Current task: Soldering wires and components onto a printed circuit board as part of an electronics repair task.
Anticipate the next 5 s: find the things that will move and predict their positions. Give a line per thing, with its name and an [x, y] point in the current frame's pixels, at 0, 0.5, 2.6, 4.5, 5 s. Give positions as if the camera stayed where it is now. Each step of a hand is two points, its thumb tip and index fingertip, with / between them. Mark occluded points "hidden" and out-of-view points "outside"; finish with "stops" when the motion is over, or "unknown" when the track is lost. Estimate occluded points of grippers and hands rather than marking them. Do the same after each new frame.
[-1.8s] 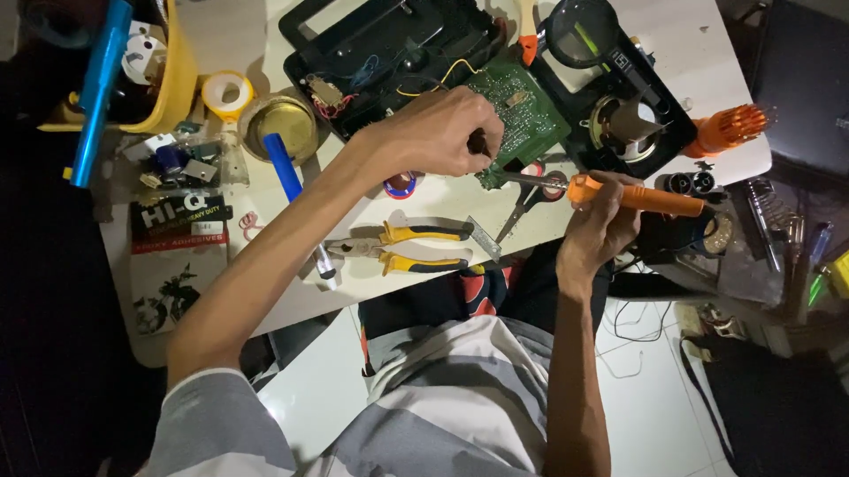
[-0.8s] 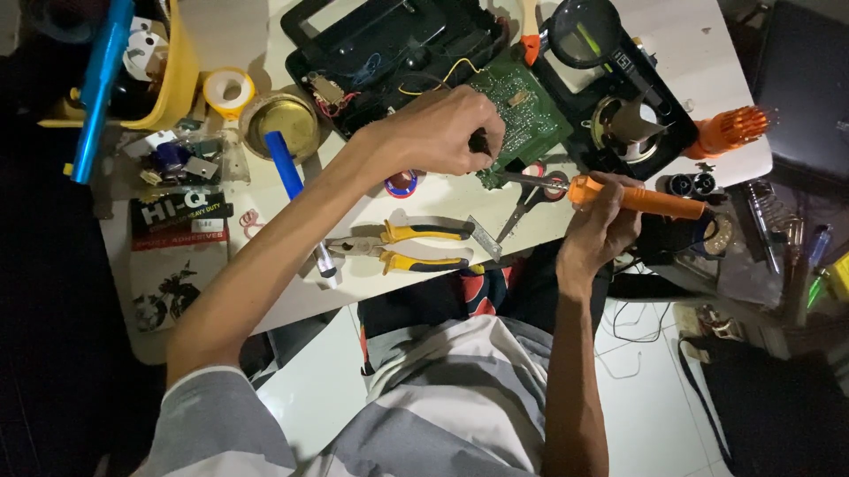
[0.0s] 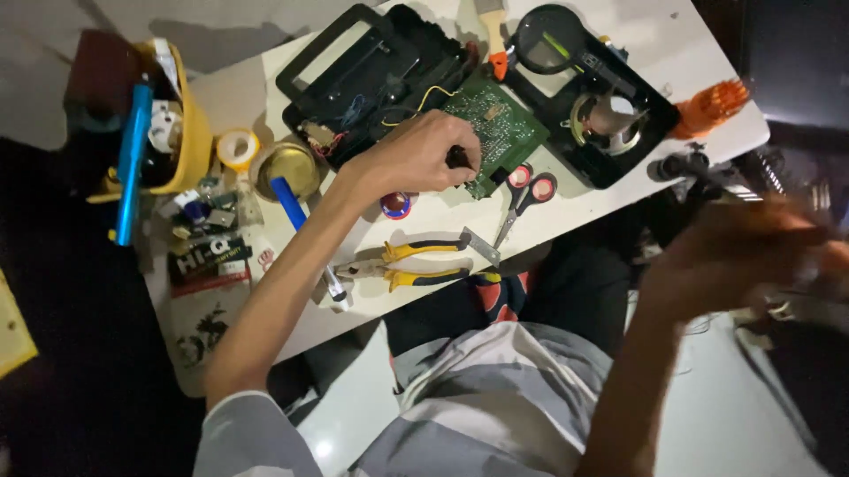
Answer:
right hand: [808, 267]/[781, 228] outside outside unknown

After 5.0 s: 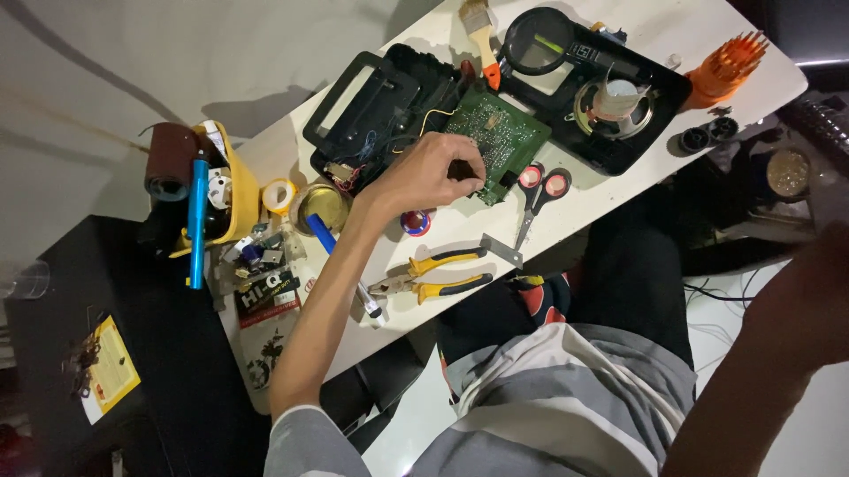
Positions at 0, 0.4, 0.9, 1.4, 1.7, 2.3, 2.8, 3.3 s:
left hand: [476, 183]/[478, 184] [479, 184]/[479, 185] [479, 184]/[478, 185] [481, 185]/[478, 184] [480, 184]/[478, 184] [479, 186]/[478, 182] [474, 180]/[479, 176] [463, 182]/[462, 181]

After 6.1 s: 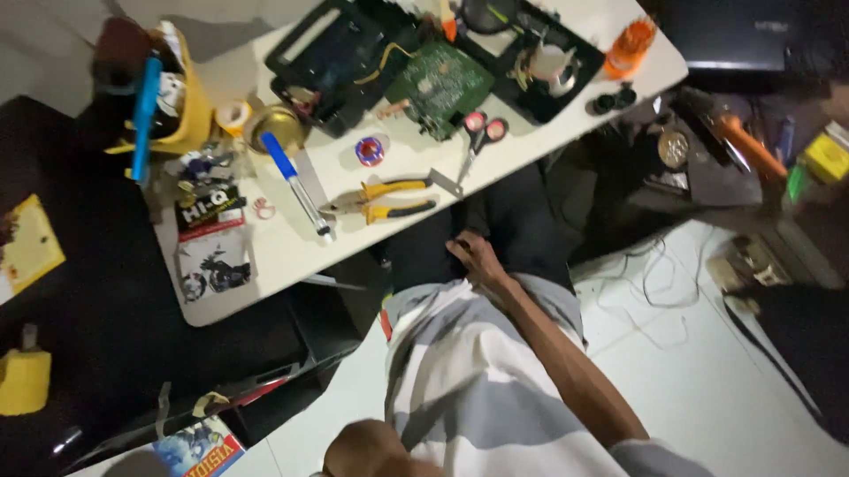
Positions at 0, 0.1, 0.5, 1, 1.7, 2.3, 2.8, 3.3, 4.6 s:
thin black wire: hidden hidden hidden [418, 99] [398, 61] [423, 70] [459, 66] [475, 51] [470, 60]
right hand: [449, 238]/[453, 251] [452, 242]/[455, 249] [457, 250]/[458, 247] [460, 252]/[457, 251] [461, 259]/[454, 253] [435, 91]/[431, 68] [467, 73]/[467, 54] [495, 50]/[495, 33] [508, 39]/[509, 33]

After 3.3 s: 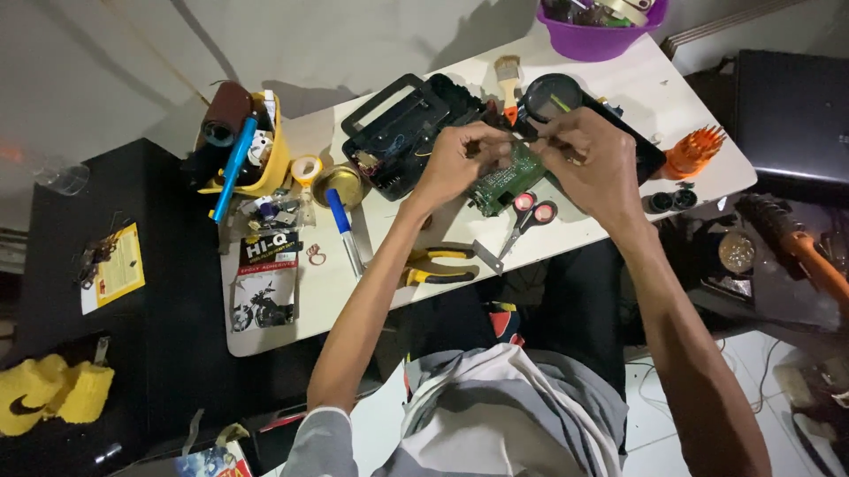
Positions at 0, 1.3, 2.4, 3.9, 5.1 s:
thin black wire: [523, 142] [516, 150] [533, 168] [531, 189] [538, 187]
left hand: [511, 144]/[517, 139] [494, 175]/[504, 172] [476, 197]/[486, 189] [488, 207]/[477, 205] [475, 203]/[484, 191]
right hand: [542, 144]/[543, 129] [553, 141]/[554, 137] [592, 164]/[592, 150] [584, 187]/[590, 178] [602, 185]/[605, 173]

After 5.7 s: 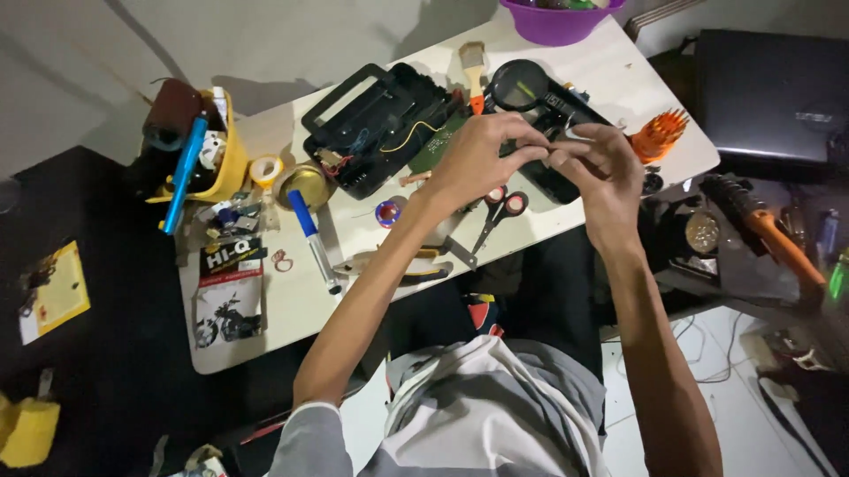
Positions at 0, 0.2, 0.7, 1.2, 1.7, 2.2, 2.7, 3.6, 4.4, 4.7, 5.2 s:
thin black wire: [548, 148] [549, 149] [545, 139] [537, 129] [538, 125] [542, 125] [545, 127] [557, 128] [536, 124] stops
left hand: [547, 155]/[548, 148] [540, 145]/[541, 143] [535, 137]/[535, 135] [526, 126]/[532, 125] [530, 127]/[536, 125] [536, 123]/[539, 123] [539, 124]/[545, 121] [551, 128]/[553, 123] [536, 128]/[548, 123] stops
right hand: [554, 155]/[570, 128] [558, 155]/[578, 125] [546, 149]/[554, 124] [544, 137]/[546, 126] [540, 129]/[546, 120] [544, 129]/[543, 129] [550, 128]/[554, 117] [551, 131]/[556, 126] [548, 123]/[554, 125] [549, 126]/[550, 121] [546, 122]/[542, 117]

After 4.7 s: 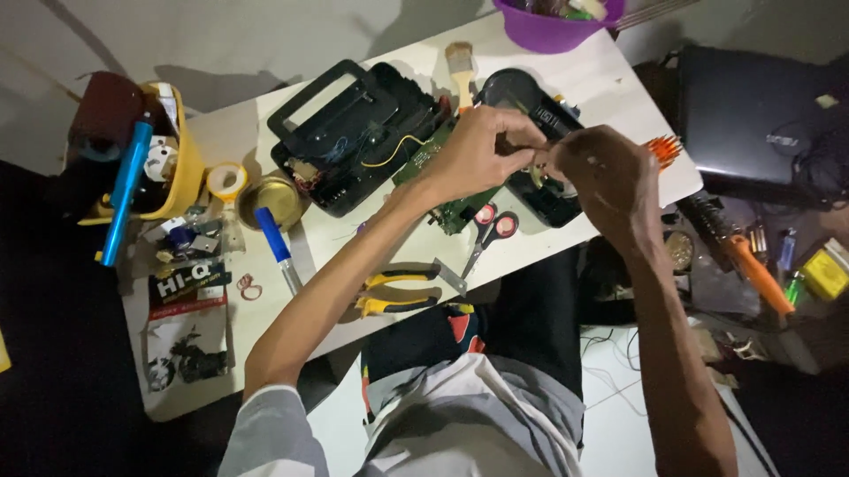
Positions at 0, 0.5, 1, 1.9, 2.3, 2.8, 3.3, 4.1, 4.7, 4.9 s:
left hand: [536, 151]/[549, 147] [537, 151]/[549, 145] [534, 148]/[544, 142] [530, 154]/[535, 149] [538, 159]/[544, 154] [540, 157]/[534, 157] [543, 156]/[539, 165] [538, 160]/[531, 171] [529, 150]/[522, 161] [527, 148]/[518, 159]
right hand: [554, 152]/[555, 145] [555, 150]/[549, 143] [552, 141]/[546, 144] [555, 154]/[561, 146] [560, 160]/[564, 160] [552, 154]/[558, 157] [551, 155]/[547, 152] [545, 152]/[570, 175] [540, 149]/[556, 144] [548, 148]/[569, 141]

